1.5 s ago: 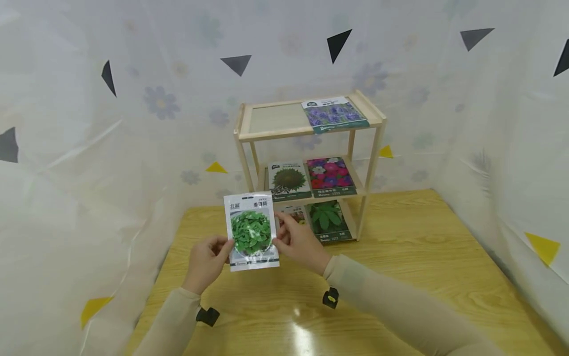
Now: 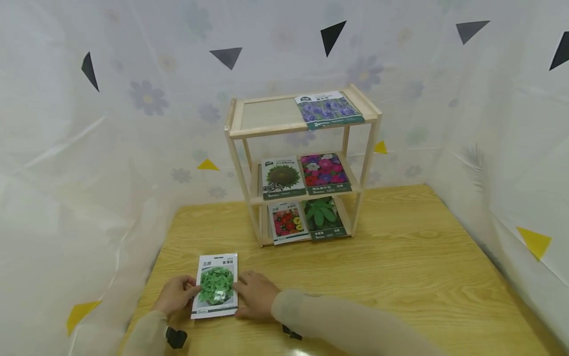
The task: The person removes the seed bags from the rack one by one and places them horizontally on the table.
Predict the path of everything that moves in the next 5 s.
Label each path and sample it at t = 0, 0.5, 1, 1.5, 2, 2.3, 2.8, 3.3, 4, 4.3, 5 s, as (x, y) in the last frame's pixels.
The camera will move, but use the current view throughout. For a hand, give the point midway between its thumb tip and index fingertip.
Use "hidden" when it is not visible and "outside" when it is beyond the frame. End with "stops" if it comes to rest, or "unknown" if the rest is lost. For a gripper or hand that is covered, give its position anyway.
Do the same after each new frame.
left hand: (200, 289) (194, 292) (193, 292) (193, 292) (192, 292) (191, 284) (207, 263) (228, 244) (259, 187) (283, 163) (314, 130)
right hand: (235, 300) (229, 306) (228, 306) (228, 305) (228, 305) (230, 301) (258, 275) (313, 235) (368, 154) (372, 126) (356, 121)

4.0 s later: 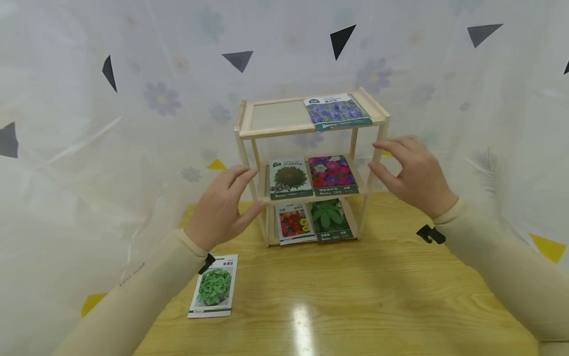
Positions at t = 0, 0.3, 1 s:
left hand: (266, 186) (291, 163) (322, 131)
right hand: (375, 156) (380, 128) (364, 122)

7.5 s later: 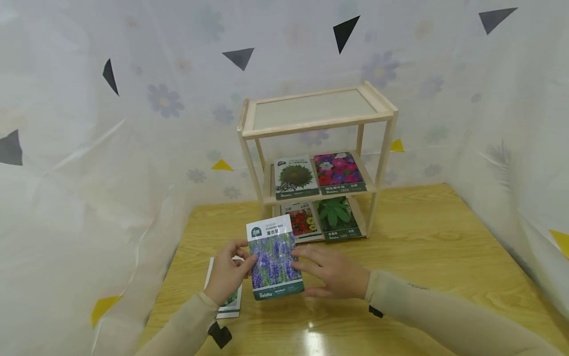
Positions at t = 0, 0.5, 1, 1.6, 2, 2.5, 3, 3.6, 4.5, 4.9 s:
purple lavender seed packet: (275, 257) (272, 269) (269, 280) (268, 282) (267, 282) stops
left hand: (257, 250) (256, 262) (255, 271) (259, 283) (255, 282) (260, 285) (258, 285) (258, 280) (273, 228) (286, 209)
right hand: (299, 282) (296, 290) (289, 298) (285, 301) (285, 301) (281, 301) (279, 301) (280, 297) (318, 214) (316, 193)

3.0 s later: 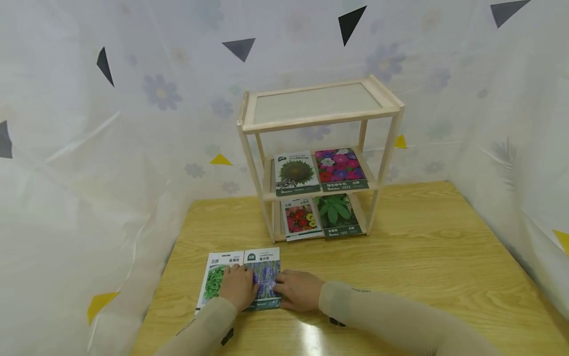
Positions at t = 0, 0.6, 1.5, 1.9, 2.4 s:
left hand: (257, 282) (257, 277) (273, 226) (287, 206) (295, 183)
right hand: (278, 299) (279, 294) (319, 212) (318, 191) (313, 185)

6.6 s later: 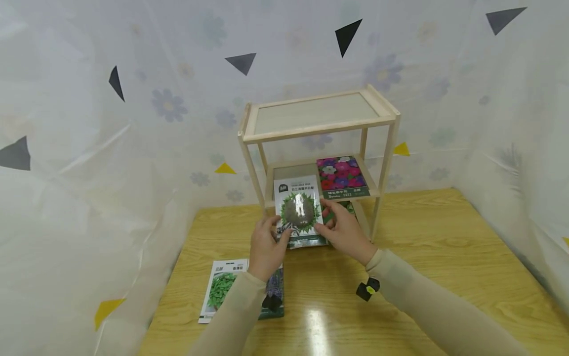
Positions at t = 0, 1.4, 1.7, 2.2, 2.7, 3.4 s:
green sunflower seed packet: (299, 212) (305, 245) (305, 250) (308, 267) (309, 283) (307, 282)
left hand: (288, 222) (291, 248) (292, 253) (297, 269) (309, 291) (309, 298)
right hand: (319, 212) (321, 239) (322, 245) (324, 260) (323, 273) (318, 276)

